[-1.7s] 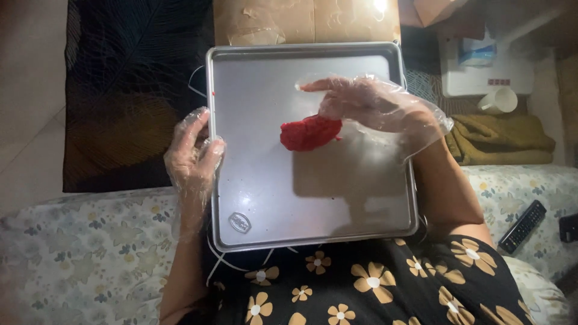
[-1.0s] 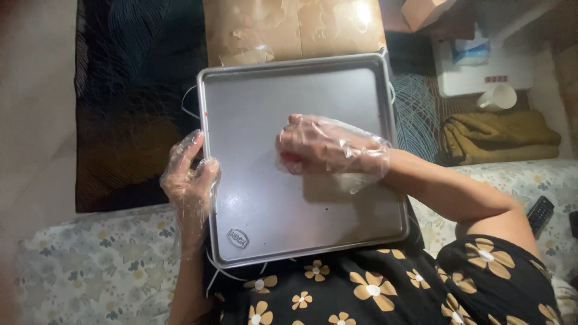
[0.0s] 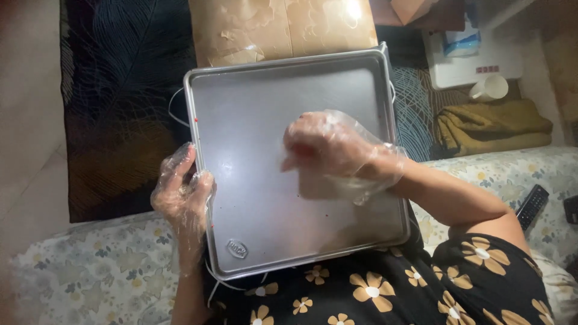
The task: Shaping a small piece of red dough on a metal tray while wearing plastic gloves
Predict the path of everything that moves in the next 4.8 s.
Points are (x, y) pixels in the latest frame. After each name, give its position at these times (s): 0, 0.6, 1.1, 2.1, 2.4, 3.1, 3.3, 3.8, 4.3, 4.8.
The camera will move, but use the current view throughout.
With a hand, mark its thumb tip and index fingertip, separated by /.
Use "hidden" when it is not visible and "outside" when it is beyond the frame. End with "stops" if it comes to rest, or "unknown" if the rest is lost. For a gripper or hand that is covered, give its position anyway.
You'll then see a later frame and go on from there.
red dough: (304, 152) (302, 153) (310, 145) (310, 128) (307, 122) (312, 122) (316, 122) (313, 120) (308, 142) (301, 127)
left hand: (215, 174)/(195, 150) (218, 170)/(200, 147) (216, 169)/(196, 144) (214, 158)/(201, 136) (213, 155)/(203, 134) (213, 154)/(201, 133) (220, 158)/(202, 133) (219, 158)/(201, 134) (219, 153)/(202, 129) (219, 149)/(200, 126)
right hand: (280, 169)/(294, 152) (290, 189)/(275, 140) (315, 169)/(295, 134) (313, 142)/(292, 111) (315, 126)/(307, 111) (341, 115)/(326, 123) (340, 116)/(332, 120) (294, 129)/(296, 119) (298, 173)/(304, 145) (295, 137)/(287, 115)

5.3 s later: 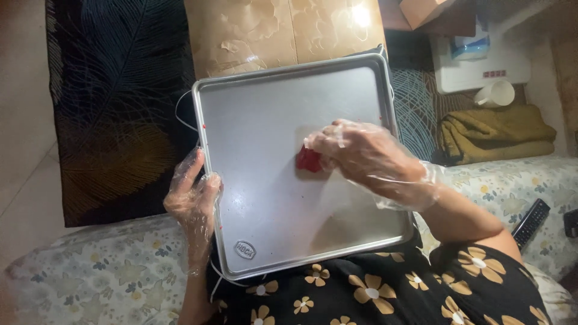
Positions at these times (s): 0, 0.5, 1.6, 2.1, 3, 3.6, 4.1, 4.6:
red dough: (311, 158) (316, 155) (302, 163) (305, 171) (308, 182) (312, 178) (314, 175) hidden
right hand: (326, 156)/(322, 152) (315, 141)/(304, 128) (310, 153)/(291, 147) (292, 175)/(302, 170) (297, 215)/(293, 182) (298, 209)/(309, 173) (288, 189)/(307, 176) (290, 218)/(293, 188)

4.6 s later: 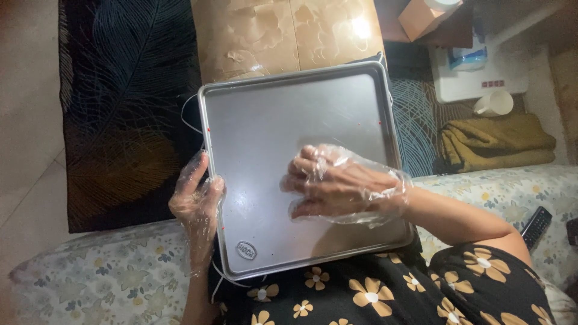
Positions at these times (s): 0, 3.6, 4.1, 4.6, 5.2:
red dough: hidden (294, 188) (293, 181) (297, 169) (293, 164)
right hand: (291, 219)/(294, 191) (288, 200)/(281, 184) (292, 194)/(279, 177) (301, 192)/(282, 179) (290, 175)/(286, 183)

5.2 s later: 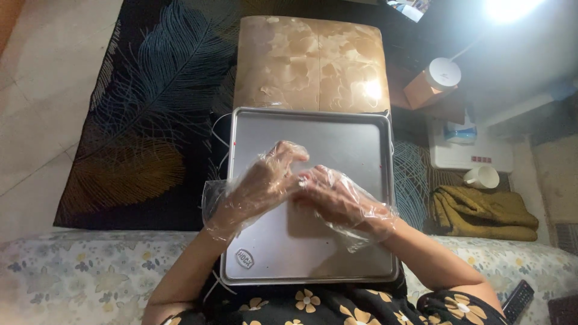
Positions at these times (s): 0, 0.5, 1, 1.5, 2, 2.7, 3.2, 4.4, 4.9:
red dough: (305, 184) (308, 186) (301, 182) (312, 186) (314, 184) (304, 187) (316, 193) (310, 196) (306, 193)
left hand: (309, 177)/(307, 161) (302, 181)/(298, 174) (303, 198)/(297, 181) (302, 186)/(298, 186) (312, 195)/(301, 179) (302, 194)/(289, 194) (311, 189)/(298, 191) (288, 213)/(281, 202) (309, 200)/(295, 197)
right hand: (302, 193)/(295, 201) (303, 203)/(294, 174) (304, 201)/(295, 174) (308, 189)/(310, 184) (324, 193)/(321, 174) (308, 200)/(293, 187) (317, 195)/(309, 181) (318, 218)/(303, 185) (303, 196)/(299, 192)

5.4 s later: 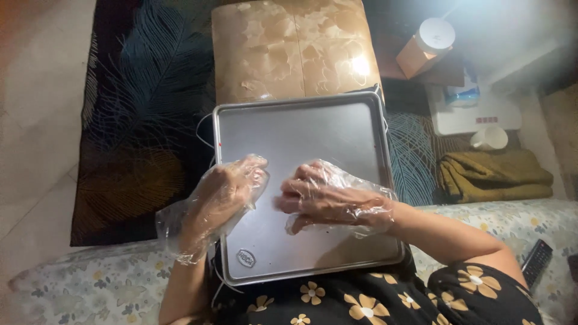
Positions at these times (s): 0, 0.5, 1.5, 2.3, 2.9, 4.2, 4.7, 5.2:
red dough: (308, 196) (314, 205) (311, 189) (303, 187) (293, 199) (306, 203) hidden hidden
left hand: (259, 179)/(262, 178) (263, 173)/(269, 170) (272, 168)/(273, 168) (275, 171)/(275, 166) (275, 173)/(276, 166) (271, 180)/(271, 173) (273, 177)/(272, 170) (264, 174)/(276, 166)
right hand: (294, 242)/(276, 207) (304, 211)/(292, 207) (305, 218)/(285, 176) (306, 213)/(289, 182) (297, 200)/(282, 198) (295, 212)/(286, 209) (311, 221)/(307, 191) (339, 215)/(282, 185)

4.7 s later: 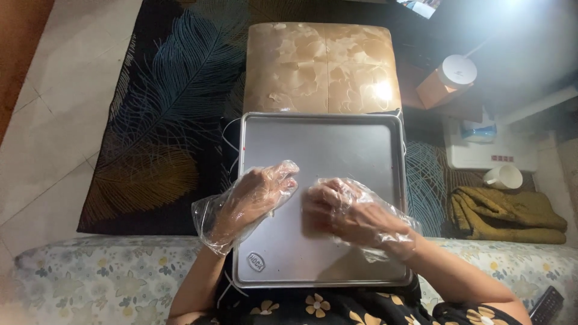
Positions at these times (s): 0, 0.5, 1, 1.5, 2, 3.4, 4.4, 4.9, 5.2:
red dough: hidden hidden hidden (310, 197) (314, 213) (336, 204) (317, 213) (318, 208) (327, 198)
right hand: (323, 233)/(322, 203) (364, 222)/(307, 190) (296, 211)/(306, 204) (305, 221)/(309, 203) (296, 224)/(301, 215) (310, 210)/(321, 205) (301, 228)/(289, 209) (305, 215)/(305, 213) (309, 205)/(320, 199)

